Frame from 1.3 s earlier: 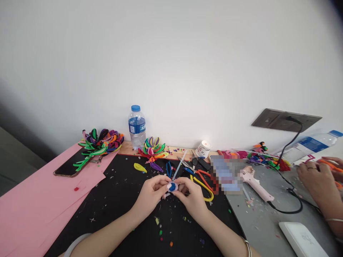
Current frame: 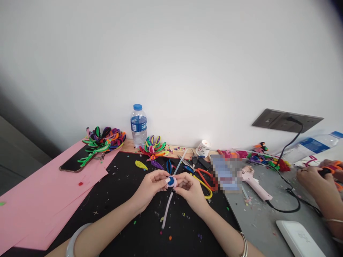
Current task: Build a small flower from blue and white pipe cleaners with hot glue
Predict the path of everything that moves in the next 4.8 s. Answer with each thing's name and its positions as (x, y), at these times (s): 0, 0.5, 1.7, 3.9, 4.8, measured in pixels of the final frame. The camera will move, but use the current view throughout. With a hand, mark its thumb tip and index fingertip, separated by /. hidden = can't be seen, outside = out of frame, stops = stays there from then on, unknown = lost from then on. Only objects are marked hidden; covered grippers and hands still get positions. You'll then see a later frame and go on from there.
blue and white pipe cleaner coil: (171, 182) (173, 184) (172, 180) (167, 175) (170, 179)
pink hot glue gun: (252, 181) (252, 181) (252, 181) hidden (199, 180)
left hand: (170, 180)/(170, 177) (171, 182)/(172, 180) (170, 180)/(168, 177) (166, 175)/(167, 170) (170, 179)/(169, 175)
right hand: (173, 189)/(174, 180) (171, 189)/(175, 182) (179, 180)/(175, 177) unknown

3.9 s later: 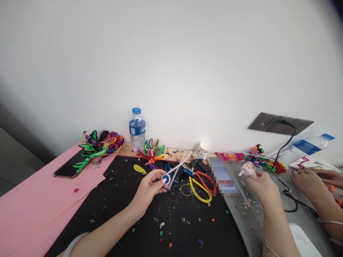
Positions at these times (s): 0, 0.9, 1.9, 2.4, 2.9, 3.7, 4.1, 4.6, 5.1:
blue and white pipe cleaner coil: (166, 179) (170, 183) stops
left hand: (166, 180)/(166, 174) (170, 183)/(169, 179) stops

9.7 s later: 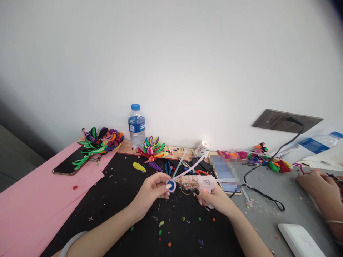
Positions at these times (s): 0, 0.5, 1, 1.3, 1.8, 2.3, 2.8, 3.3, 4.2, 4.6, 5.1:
blue and white pipe cleaner coil: (171, 186) (171, 185) (170, 184) (169, 183) (168, 180) (162, 173) (163, 174) (160, 171) (176, 197) (173, 192) (172, 188)
pink hot glue gun: (199, 184) (199, 184) (199, 184) (199, 185) (199, 188) (212, 171) (231, 165) (252, 177) (257, 185) stops
left hand: (171, 186)/(171, 182) (170, 186)/(171, 181) (170, 184)/(170, 180) (169, 183)/(169, 179) (167, 180)/(168, 176) (161, 173)/(162, 169) (161, 174)/(162, 170) (159, 171)/(159, 168) (175, 195)/(176, 193) (173, 190)/(173, 187) (171, 186)/(171, 182)
right hand: (195, 189)/(191, 187) (195, 189)/(191, 187) (196, 189)/(192, 189) (195, 191)/(194, 192) (196, 195)/(198, 198) (207, 173)/(205, 179) (228, 168)/(231, 169) (248, 181)/(255, 181) (222, 175)/(217, 169) (186, 181)/(185, 178) (184, 180)/(184, 183)

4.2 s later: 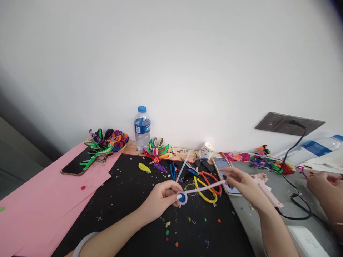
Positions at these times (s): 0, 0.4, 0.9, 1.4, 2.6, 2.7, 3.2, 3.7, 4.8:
blue and white pipe cleaner coil: (182, 198) (179, 193) (178, 189) (177, 188) (175, 187) stops
left hand: (182, 196)/(182, 194) (179, 190)/(179, 188) (177, 187)/(176, 183) (177, 186)/(176, 181) (176, 185)/(175, 180) (176, 184)/(175, 180) stops
right hand: (227, 177)/(222, 171) (192, 183)/(191, 179) (189, 182)/(190, 184) (188, 182)/(189, 185) (186, 185)/(186, 189) (186, 186)/(185, 189) (184, 188)/(184, 191) (183, 189)/(184, 192) (183, 191)/(183, 193)

